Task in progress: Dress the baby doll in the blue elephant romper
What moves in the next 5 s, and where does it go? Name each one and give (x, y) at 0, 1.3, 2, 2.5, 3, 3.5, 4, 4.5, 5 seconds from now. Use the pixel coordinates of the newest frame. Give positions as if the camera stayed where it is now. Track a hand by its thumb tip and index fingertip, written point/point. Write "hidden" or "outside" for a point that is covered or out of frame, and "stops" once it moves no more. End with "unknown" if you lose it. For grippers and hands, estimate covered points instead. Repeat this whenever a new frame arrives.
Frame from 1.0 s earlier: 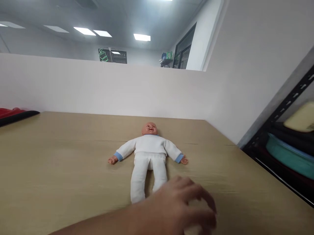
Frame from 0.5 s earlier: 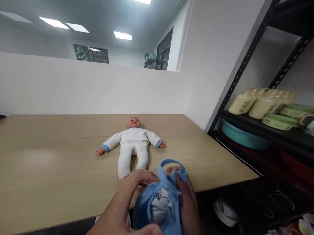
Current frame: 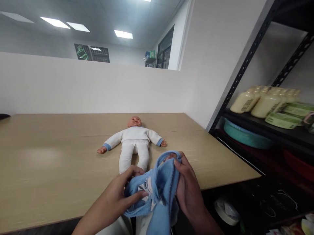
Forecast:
blue elephant romper: (157, 195) (173, 215) (147, 224) (151, 213) (145, 227) (146, 222) (149, 215) (139, 215) (128, 196)
left hand: (146, 191)/(145, 177) (162, 233)/(161, 201) (142, 207)/(145, 190) (145, 219)/(150, 180) (139, 209)/(146, 185) outside/(140, 213) (125, 205)/(142, 205) (125, 234)/(138, 206) (116, 199)/(121, 184)
right hand: (174, 159)/(170, 160) (152, 164)/(151, 175) (152, 218)/(149, 204) (155, 171)/(151, 174) (148, 232)/(146, 214) (137, 196)/(129, 185) (142, 183)/(135, 182) outside/(125, 195) (131, 200)/(135, 174)

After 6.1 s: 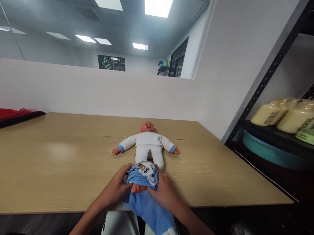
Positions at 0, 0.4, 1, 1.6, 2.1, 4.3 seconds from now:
blue elephant romper: (146, 192) (150, 175) (143, 161) (147, 160) (151, 162) (158, 176)
left hand: (135, 183)/(140, 169) (141, 173)/(142, 170) (134, 146)/(141, 146) (144, 147)/(145, 145) (152, 149)/(154, 148) (157, 180)/(158, 177)
right hand: (148, 186)/(145, 168) (147, 174)/(141, 157) (150, 147)/(147, 145) (158, 148)/(151, 151) (156, 151)/(158, 156) (162, 188)/(166, 178)

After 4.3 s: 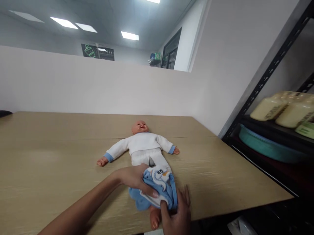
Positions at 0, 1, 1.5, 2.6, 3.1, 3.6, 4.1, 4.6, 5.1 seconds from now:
blue elephant romper: (158, 188) (158, 185) (157, 181) (155, 175) (154, 171) (157, 170) (156, 171) (152, 161) (147, 158)
left hand: (158, 201)/(158, 191) (159, 190)/(164, 154) (160, 171)/(161, 150) (156, 170)/(161, 155) (153, 169)/(158, 160) (157, 170)/(158, 164) (160, 162)/(161, 157) (150, 146)/(148, 146) (135, 147)/(132, 149)
right hand: (163, 200)/(166, 186) (159, 198)/(166, 178) (161, 190)/(166, 177) (164, 176)/(164, 163) (166, 173)/(162, 161) (170, 170)/(170, 161) (175, 164)/(166, 158) (157, 140)/(153, 141) (153, 140)/(154, 142)

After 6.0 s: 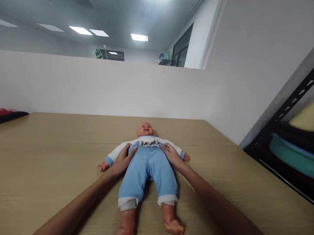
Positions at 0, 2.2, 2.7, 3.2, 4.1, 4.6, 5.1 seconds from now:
blue elephant romper: (148, 166) (148, 171) (145, 170) (141, 167) (140, 169) (138, 169) (140, 176)
baby doll in white outfit: (148, 155) (148, 160) (146, 159) (146, 159) (144, 161) (141, 161) (142, 164)
right hand: (161, 145)/(160, 148) (170, 152)/(162, 151) (167, 150)/(167, 152) (134, 134)/(134, 133) (134, 142)/(125, 140) (121, 139)/(123, 142) (125, 138)/(124, 139)

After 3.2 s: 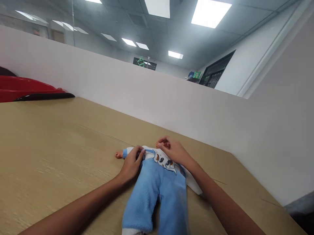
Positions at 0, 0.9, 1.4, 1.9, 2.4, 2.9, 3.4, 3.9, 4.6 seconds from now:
blue elephant romper: (160, 185) (158, 186) (154, 185) (153, 192) (154, 191) (156, 191) (159, 194) (164, 197) (163, 197)
baby doll in white outfit: (162, 174) (160, 177) (156, 175) (156, 179) (157, 180) (158, 180) (161, 181) (163, 184) (162, 184)
left hand: (146, 151)/(146, 156) (144, 157)/(146, 155) (142, 144)/(136, 148) unknown
right hand: (161, 145)/(159, 143) (156, 152)/(148, 147) (146, 146)/(146, 149) (148, 145)/(147, 145) (152, 143)/(152, 144) (166, 143)/(165, 143) (159, 148)/(157, 145) (166, 150)/(162, 152) (165, 153)/(164, 152)

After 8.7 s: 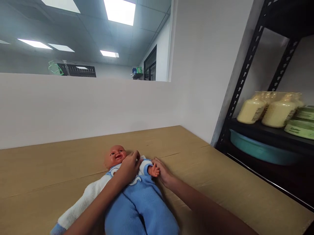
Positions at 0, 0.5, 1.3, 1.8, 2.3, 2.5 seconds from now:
blue elephant romper: (137, 202) (133, 199) (131, 204) stops
left hand: (142, 159)/(141, 161) (135, 156)/(136, 156) (124, 159)/(129, 159) (110, 180)/(109, 174) (104, 198)/(105, 204) (106, 200)/(105, 209)

